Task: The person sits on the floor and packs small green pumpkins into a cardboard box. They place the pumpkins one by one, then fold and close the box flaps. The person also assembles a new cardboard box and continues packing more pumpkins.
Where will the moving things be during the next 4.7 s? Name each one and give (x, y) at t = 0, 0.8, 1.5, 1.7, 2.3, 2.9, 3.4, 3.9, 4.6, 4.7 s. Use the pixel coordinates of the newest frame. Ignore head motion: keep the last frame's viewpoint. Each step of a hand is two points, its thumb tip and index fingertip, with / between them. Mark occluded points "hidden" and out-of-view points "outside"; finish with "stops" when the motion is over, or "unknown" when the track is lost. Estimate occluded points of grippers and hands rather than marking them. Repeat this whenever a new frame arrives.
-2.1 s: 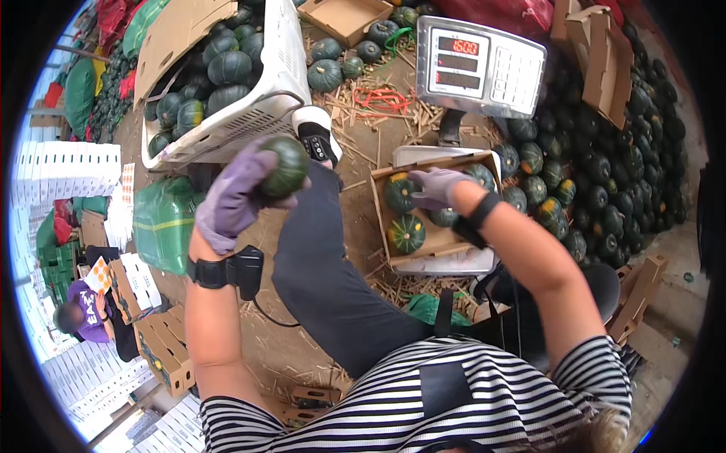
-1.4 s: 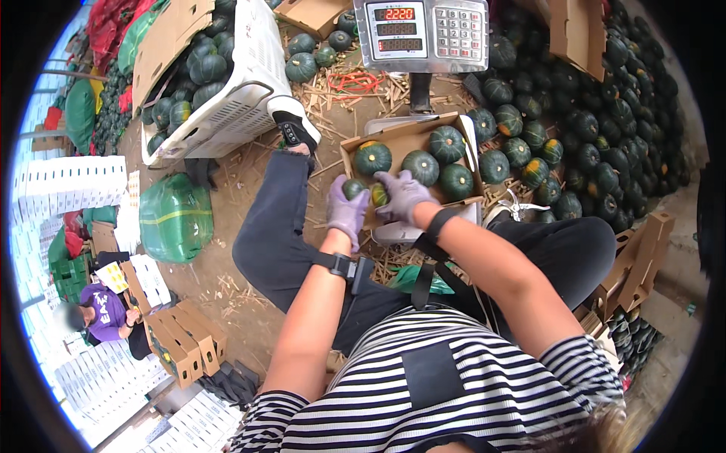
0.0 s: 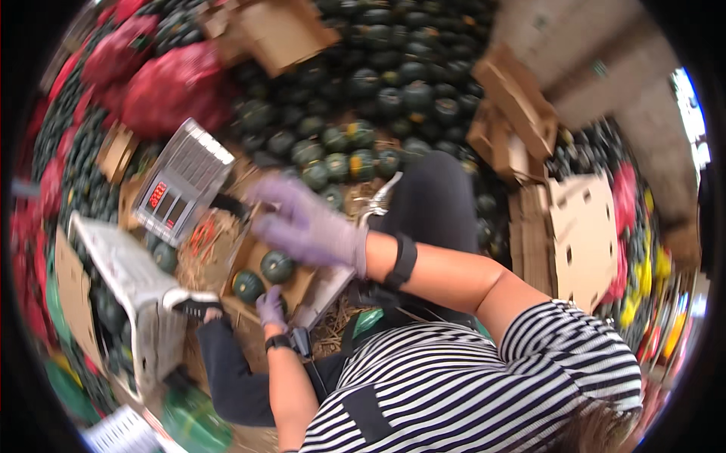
dark green pumpkin: hidden hidden hidden hidden hidden hidden (403, 81) (381, 110) hidden hidden
left hand: (272, 287)/(272, 290) (284, 333)/(281, 298) (283, 308)/(282, 294) (279, 302)/(280, 293) (289, 282)/(290, 276) (295, 282)/(295, 278) (307, 279)/(304, 276) (305, 274)/(302, 272) (311, 279)/(306, 277) (309, 280)/(305, 278)
right hand: (260, 229)/(252, 201) (453, 245)/(460, 231) (474, 182)/(474, 182) (471, 195)/(477, 188) (471, 200)/(487, 186) (440, 138)/(435, 135) (402, 82)/(410, 72) (383, 108)/(385, 102) (406, 137)/(417, 123) (413, 133)/(423, 125)

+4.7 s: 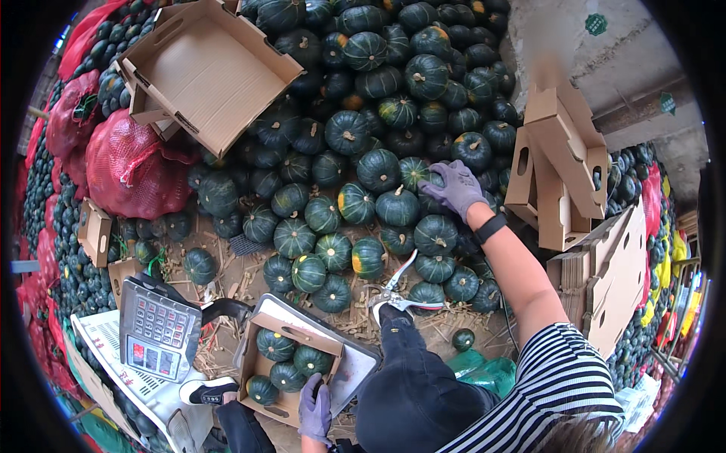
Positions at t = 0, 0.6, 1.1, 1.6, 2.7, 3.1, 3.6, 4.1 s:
round grey-green pumpkin: (218, 194) (218, 194) (218, 194) (218, 194) (218, 194) (218, 194) (218, 194) (202, 227)
dark green ribbed pumpkin: (433, 116) (432, 116) (443, 190) (416, 152) hidden hidden hidden hidden
dark green pumpkin: hidden hidden hidden hidden (359, 56) (344, 112) hidden hidden
left hand: (323, 388)/(318, 378) (327, 383)/(320, 373) (327, 386)/(318, 375) (325, 382)/(321, 374) (332, 387)/(324, 379) (336, 385)/(327, 379) (338, 386)/(326, 377) (326, 383)/(321, 372)
right hand: (423, 187)/(434, 168) (416, 123)/(443, 102) (473, 174)/(439, 163) (407, 164)/(414, 132) (331, 61)/(362, 29) (337, 133)/(329, 95) (269, 163)/(253, 146) (215, 241)/(204, 206)

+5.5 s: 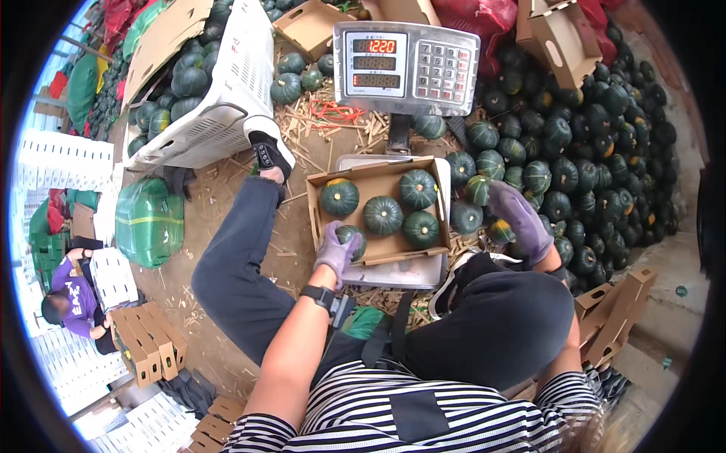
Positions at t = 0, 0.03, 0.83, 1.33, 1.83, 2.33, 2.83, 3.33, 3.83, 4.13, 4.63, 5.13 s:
open cardboard box for pumpkins: (378, 211) (378, 211) (380, 213) (342, 131) (103, 422) (142, 390) (120, 325) outside outside stops
green pumpkin with orange patch: (339, 197) (339, 197) (339, 197) (252, 135) (105, 412) (132, 384) (91, 284) outside outside hidden hidden hidden
grey-green ribbed pumpkin: (382, 215) (382, 215) (382, 215) (349, 120) (101, 423) (150, 400) (151, 355) outside outside outside outside hidden
green ribbed pumpkin: (417, 188) (417, 188) (417, 188) (403, 3) hidden (113, 337) (113, 276) (154, 442) (230, 452) (231, 452) outside hidden
smooth dark green pumpkin: (421, 229) (421, 229) (421, 229) (483, 91) hidden (173, 387) (184, 345) (191, 447) (246, 452) outside outside hidden
round grey-green pumpkin: (349, 242) (348, 241) (345, 240) (287, 222) (138, 418) (177, 422) (135, 359) outside outside outside outside hidden
left hand: (355, 233)/(337, 217) (355, 234)/(341, 218) (333, 221)/(338, 225) (227, 302)/(240, 228) outside/(136, 446) (182, 444)/(158, 418) (170, 389)/(154, 367) outside outside outside (236, 349)/(234, 347) (312, 399)/(300, 391)
right hand: (498, 201)/(486, 188) (505, 206)/(494, 194) (439, 239)/(443, 207) (558, 90)/(519, 44) (115, 164)/(111, 107) (135, 359)/(129, 313) (159, 330)/(160, 331) (116, 235)/(116, 219) (349, 49)/(329, 45) (481, 73)/(466, 56) (558, 167)/(552, 150) (600, 232)/(597, 219)

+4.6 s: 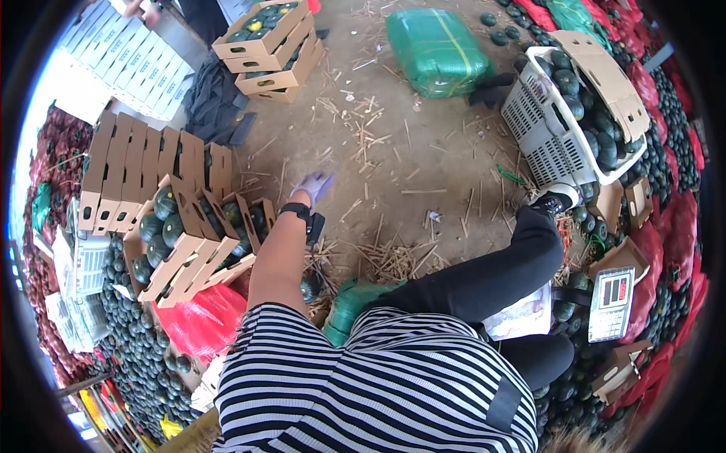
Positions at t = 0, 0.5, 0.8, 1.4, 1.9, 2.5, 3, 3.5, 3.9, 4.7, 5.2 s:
foldable cardboard box blank: hidden hidden hidden outside outside outside outside (597, 344) (593, 330) (594, 341) (640, 349)
bundle of flat cardboard blanks: hidden hidden hidden outside outside outside outside (579, 332) (573, 319) (570, 324) hidden
left hand: (327, 182)/(321, 175) (277, 272)/(275, 253) (291, 255)/(290, 244) (469, 215)/(462, 212) (459, 187)/(452, 186) (525, 185)/(525, 185) (564, 402)/(567, 393) (562, 255)/(562, 247) (554, 246)/(550, 239) (558, 249)/(550, 221) (591, 239)/(607, 192)
right hand: (559, 396)/(566, 389) (531, 439)/(535, 433) (506, 444)/(510, 439) (411, 432)/(411, 432) (357, 451)/outside outside outside (502, 427)/(514, 421) (562, 399)/(562, 398) (560, 406)/(568, 403) (566, 427)/(577, 419)

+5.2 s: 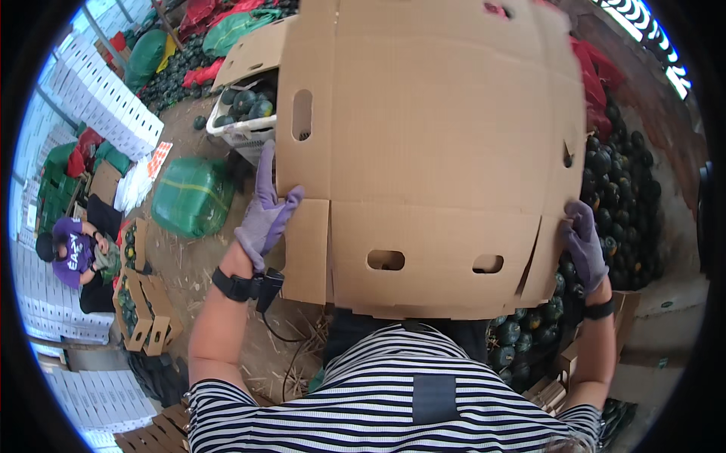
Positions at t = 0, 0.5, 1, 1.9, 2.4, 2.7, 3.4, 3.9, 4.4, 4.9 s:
foldable cardboard box blank: (431, 153) (427, 215) (426, 196) (459, 239) (462, 255) (441, 282) (452, 247) (621, 236) (610, 258) (610, 258)
foldable cardboard box blank: hidden hidden (539, 155) (539, 155) (539, 155) (539, 155) (539, 155) (459, 194) (521, 85) (543, 208)
left hand: (298, 192)/(277, 149) (240, 214)/(259, 197) (345, 283)/(323, 239) (319, 182)/(326, 170) (329, 168)/(338, 153) (330, 206)/(337, 179) (317, 185)/(315, 134) (295, 212)/(307, 209) (274, 245)/(226, 190) (263, 191)/(271, 166)
right hand: (571, 227)/(570, 208) (580, 252)/(576, 236) (516, 288)/(536, 244) (502, 243)/(487, 201) (514, 200)/(513, 175) (485, 219)/(483, 192) (531, 218)/(529, 207) (523, 217)/(533, 208) (564, 220)/(585, 206) (592, 263)/(586, 235)

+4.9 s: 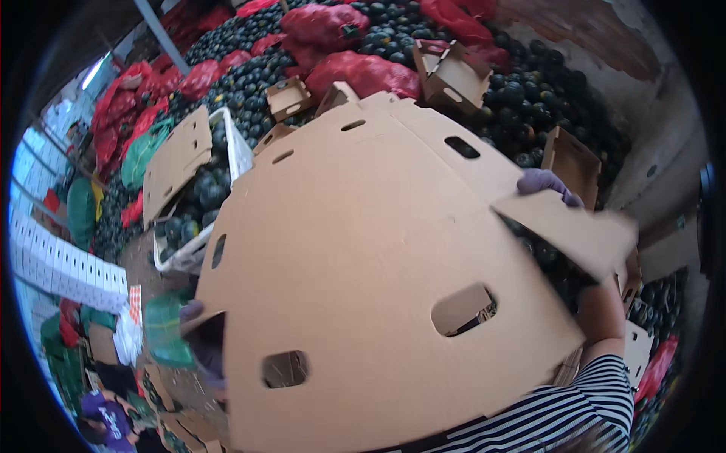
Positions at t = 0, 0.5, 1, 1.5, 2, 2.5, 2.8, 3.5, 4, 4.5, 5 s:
foldable cardboard box blank: (374, 272) (343, 265) (351, 254) (255, 318) (337, 310) (334, 344) (354, 334) (435, 215) (573, 108) hidden hidden
foldable cardboard box blank: hidden (205, 284) (205, 284) (205, 284) (205, 284) (205, 284) (205, 284) (205, 284) (338, 259) (180, 276) (323, 259)
left hand: (212, 317)/(209, 293) (334, 366)/(307, 331) (363, 373)/(362, 349) (225, 304)/(229, 275) (272, 276)/(284, 255) (278, 304)/(274, 289) (315, 299)/(314, 247) (261, 293)/(231, 254) (273, 286)/(286, 280) (248, 295)/(209, 275) (245, 278)/(234, 262)
right hand: (539, 219)/(521, 192) (484, 306)/(477, 254) (446, 329)/(434, 316) (425, 349)/(397, 337) (450, 197)/(428, 187) (436, 209)/(423, 196) (403, 246)/(364, 212) (501, 189)/(496, 180) (466, 199)/(473, 181) (509, 178)/(501, 152) (548, 155)/(538, 120)

